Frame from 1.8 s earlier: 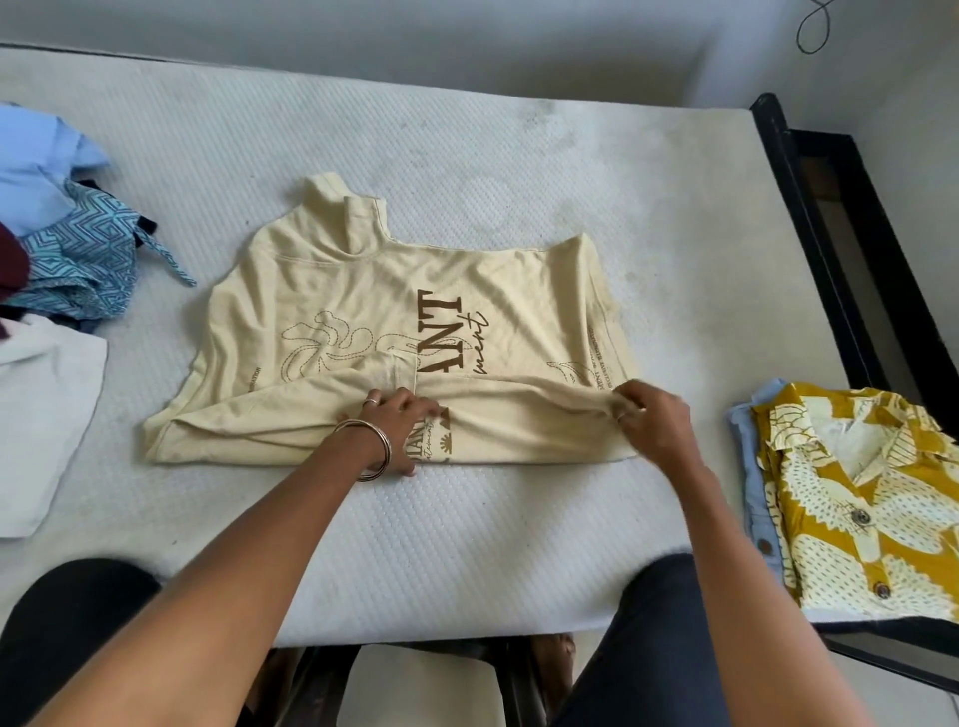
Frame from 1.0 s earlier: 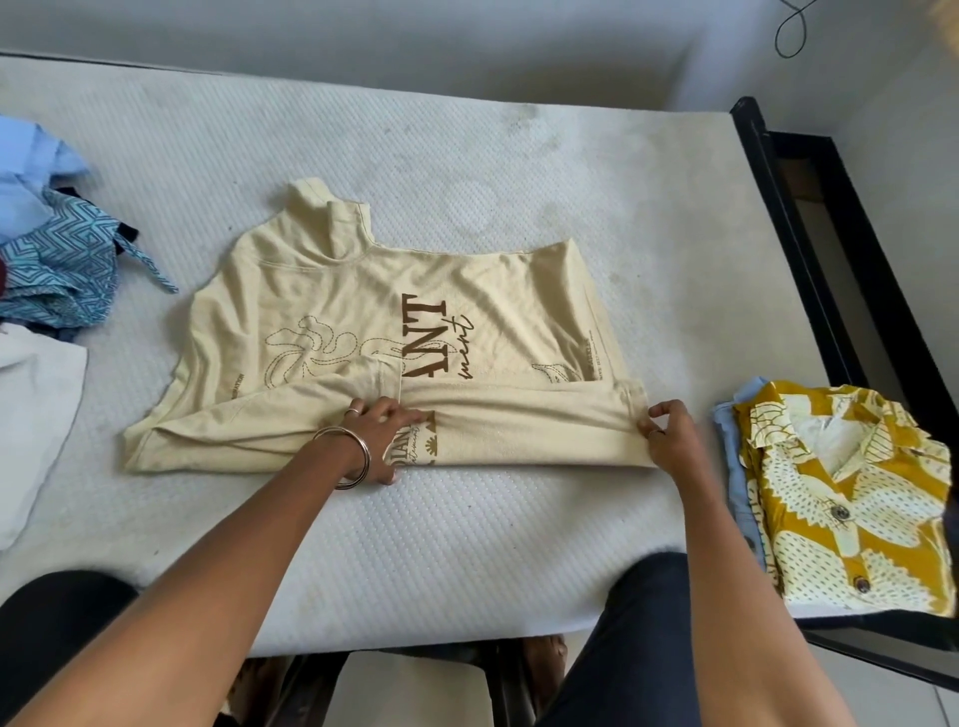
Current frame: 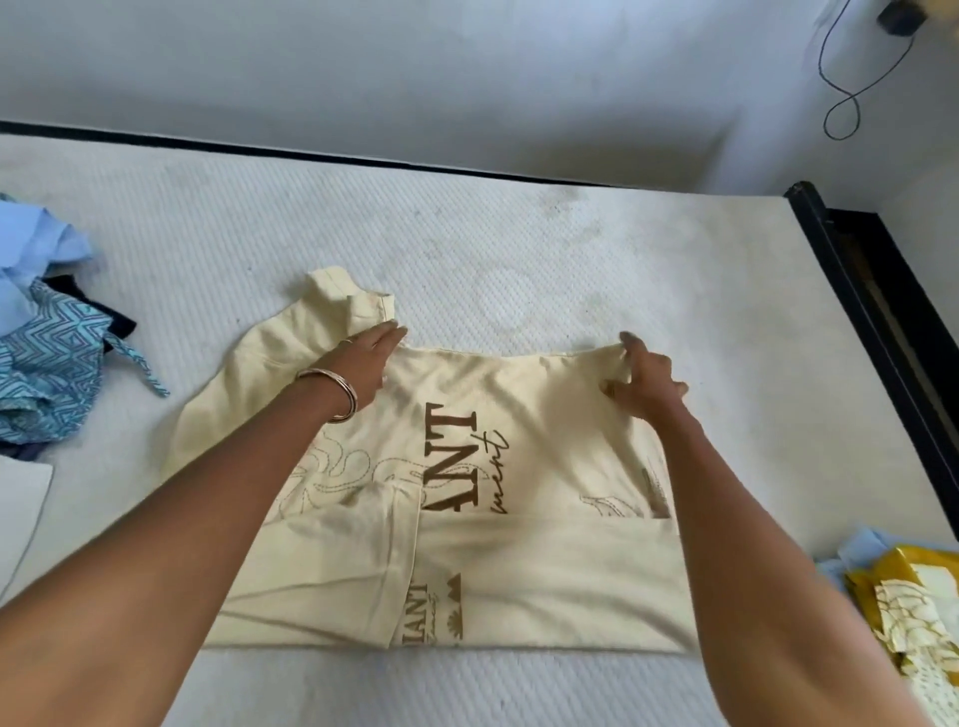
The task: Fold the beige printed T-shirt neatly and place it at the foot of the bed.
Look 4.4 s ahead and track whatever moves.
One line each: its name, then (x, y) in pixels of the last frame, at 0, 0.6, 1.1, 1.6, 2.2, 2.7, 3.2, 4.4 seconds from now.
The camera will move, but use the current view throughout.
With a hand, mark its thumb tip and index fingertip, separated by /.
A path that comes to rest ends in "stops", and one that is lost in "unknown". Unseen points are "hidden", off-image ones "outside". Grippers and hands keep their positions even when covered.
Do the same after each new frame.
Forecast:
beige printed T-shirt: (420, 480) (426, 482) (426, 483) (401, 525) (414, 539) (431, 565) (397, 572) (409, 544)
left hand: (380, 373)/(399, 324) (415, 376)/(406, 345) (383, 378)/(384, 367) (350, 561)/(408, 544) (397, 555)/(417, 520) (253, 499)/(279, 497) (202, 433)/(195, 465) (204, 429)/(212, 428)
right hand: (610, 386)/(622, 343) (656, 347)/(667, 324) (665, 380)/(649, 377) (716, 607)/(682, 572) (634, 517)/(652, 470) (322, 467)/(327, 482) (222, 643)/(179, 636) (357, 532)/(404, 443)

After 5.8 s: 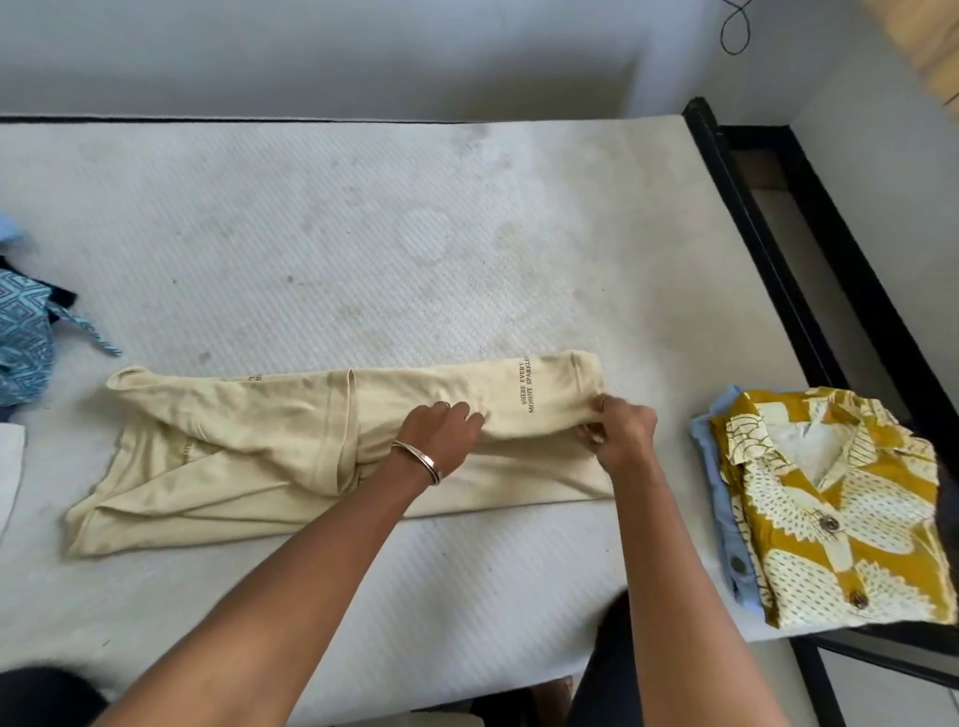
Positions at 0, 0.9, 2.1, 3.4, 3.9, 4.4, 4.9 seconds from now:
beige printed T-shirt: (357, 447) (363, 447) (295, 457) (70, 478) (87, 467) outside (330, 504)
left hand: (447, 457)/(457, 441) (499, 476)/(521, 429) (425, 449)/(399, 413) (131, 466)/(100, 437) (147, 472)/(111, 481) (60, 368)/(97, 370) (250, 476)/(247, 487)
right hand: (589, 405)/(590, 405) (600, 399)/(628, 391) (482, 439)/(511, 433) (214, 490)/(229, 424) (177, 577)/(187, 463) (161, 453)/(170, 414) (438, 463)/(440, 476)

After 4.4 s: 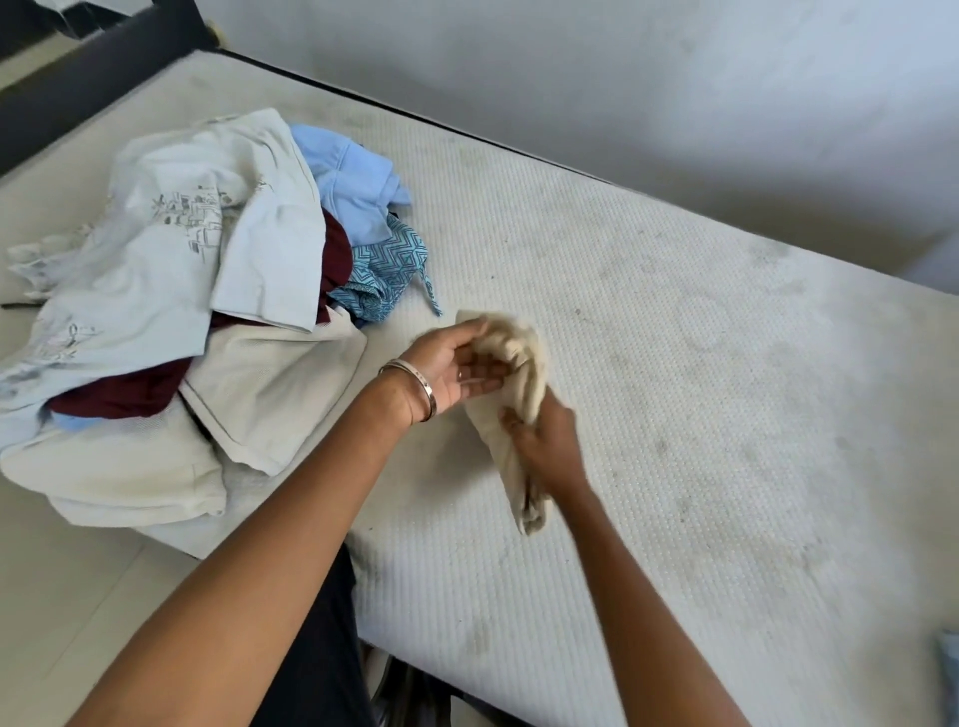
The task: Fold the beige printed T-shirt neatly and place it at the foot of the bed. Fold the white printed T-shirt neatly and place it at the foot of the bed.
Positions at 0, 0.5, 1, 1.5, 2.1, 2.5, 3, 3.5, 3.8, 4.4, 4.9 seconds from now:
beige printed T-shirt: (506, 405) (597, 519) (615, 516) (926, 549) outside outside outside stops
white printed T-shirt: (172, 240) (172, 240) (172, 240) (172, 240) (172, 240) (172, 240) (172, 240) (172, 240) (122, 243) (122, 247) (205, 315)
left hand: (492, 330)/(503, 339) (526, 462)/(519, 468) (572, 483)/(563, 481) (891, 535)/(883, 464) (926, 602)/(900, 534) (893, 569)/(895, 555) (612, 461)/(638, 469) (213, 368)/(209, 339) (180, 322)/(154, 296) (149, 284)/(128, 263) (256, 40)/(259, 22)
right hand: (507, 417)/(513, 389) (673, 533)/(660, 544) (680, 519)/(672, 533) outside outside outside (744, 513)/(725, 480) (422, 395)/(404, 390) (378, 392)/(357, 390) (429, 396)/(410, 395) (278, 369)/(301, 303)

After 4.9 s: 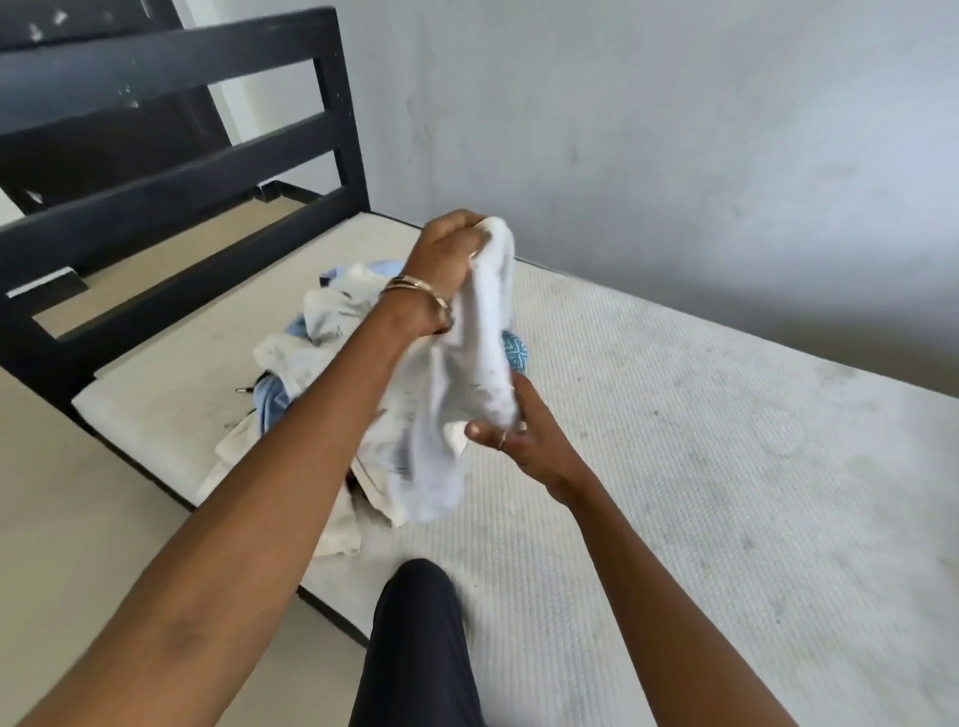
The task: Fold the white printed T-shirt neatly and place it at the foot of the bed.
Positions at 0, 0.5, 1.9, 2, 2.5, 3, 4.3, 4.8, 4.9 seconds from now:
white printed T-shirt: (442, 375) (779, 473) (680, 497) (689, 507) (733, 412) (663, 479) (615, 581) (631, 578) (634, 533)
left hand: (506, 233)/(508, 225) (829, 504)/(799, 350) (824, 511)/(799, 377) (882, 490)/(823, 363) (753, 535)/(733, 536) (883, 428)/(854, 419) (515, 693)/(512, 674) (550, 605)/(539, 564) (579, 453)/(586, 433)
right hand: (471, 416)/(482, 376) (872, 336)/(846, 341) outside outside outside (818, 469)/(844, 430) outside (830, 711)/(842, 711) (889, 584)/(873, 572)

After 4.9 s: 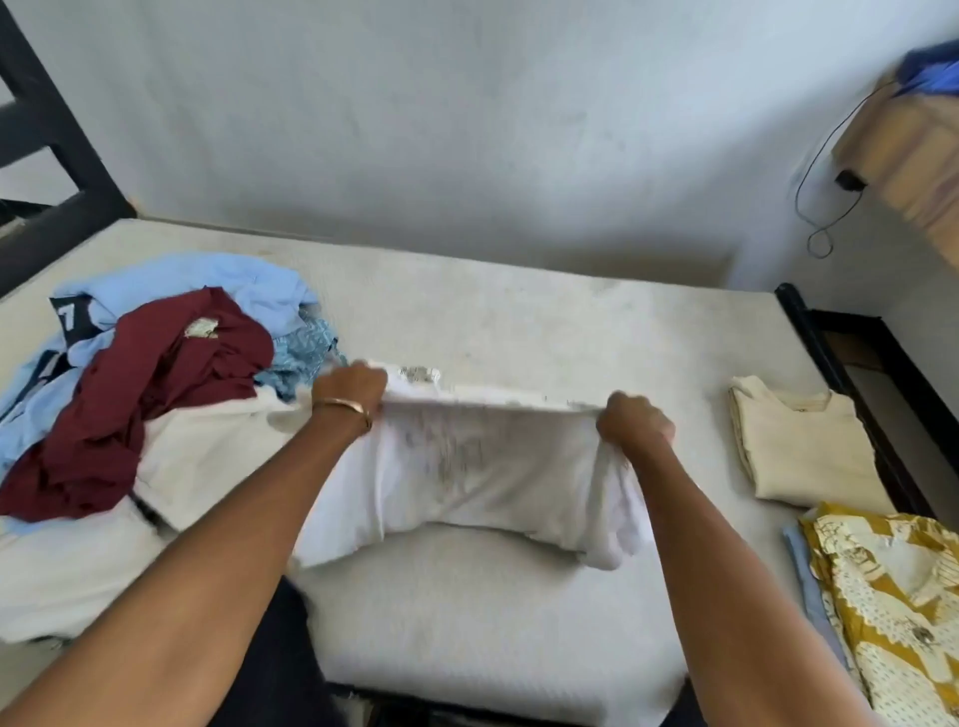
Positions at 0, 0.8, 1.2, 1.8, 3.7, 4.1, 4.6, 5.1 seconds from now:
white printed T-shirt: (472, 465) (565, 355) (520, 470) (537, 423) (523, 455) (530, 447) (526, 453) (520, 445)
left hand: (367, 404)/(374, 384) (366, 383)/(393, 371) (401, 607)/(404, 570) (390, 408)/(411, 394) (370, 497)/(322, 484) (356, 505)/(337, 487) (354, 481)/(347, 478) (342, 478)/(333, 472)
right hand: (613, 429)/(608, 425) (696, 431)/(666, 406) (661, 605)/(647, 615) (694, 503)/(668, 483) (586, 524)/(603, 498) (448, 455)/(460, 416) (509, 433)/(503, 418) (460, 450)/(465, 430)

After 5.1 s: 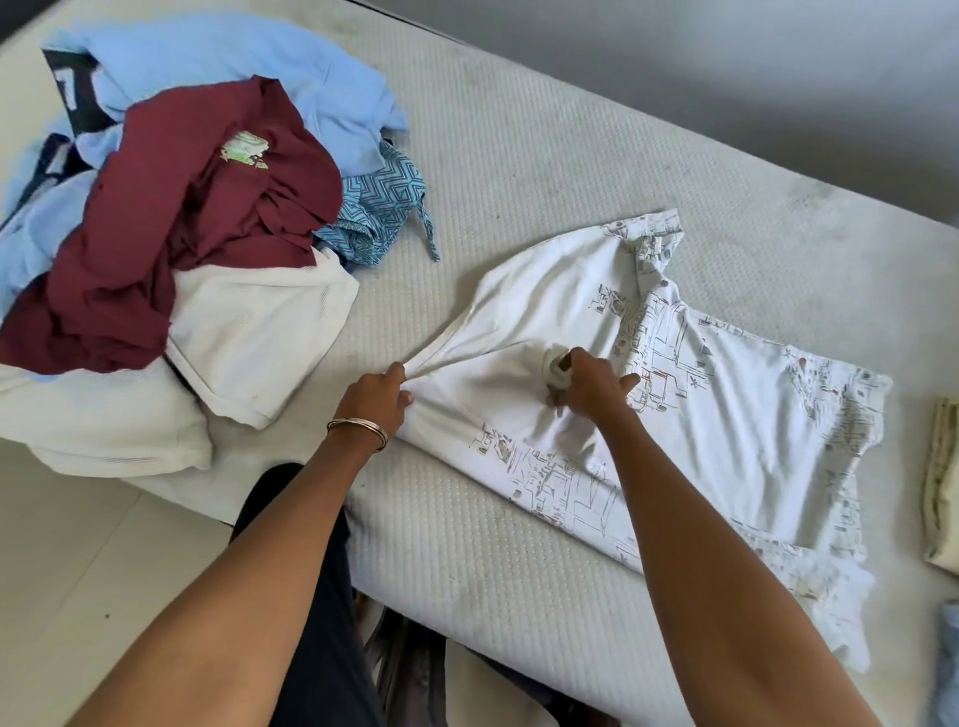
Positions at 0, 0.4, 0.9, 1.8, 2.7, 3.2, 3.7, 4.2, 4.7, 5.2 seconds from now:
left hand: (406, 391)/(396, 379) (398, 398)/(406, 391) (416, 403)/(407, 398) (558, 485)/(559, 451) (568, 515)/(643, 523) (574, 538)/(621, 511) (569, 537)/(635, 520) (576, 543)/(639, 525) (623, 284)/(660, 243) (626, 281)/(625, 267)
right hand: (554, 391)/(565, 365) (616, 462)/(594, 434) (588, 423)/(597, 439) (762, 524)/(791, 524) (882, 628)/(901, 618) (766, 561)/(777, 524) (830, 559)/(842, 523) (801, 562)/(850, 559) (780, 400)/(806, 352) (836, 408)/(858, 390)

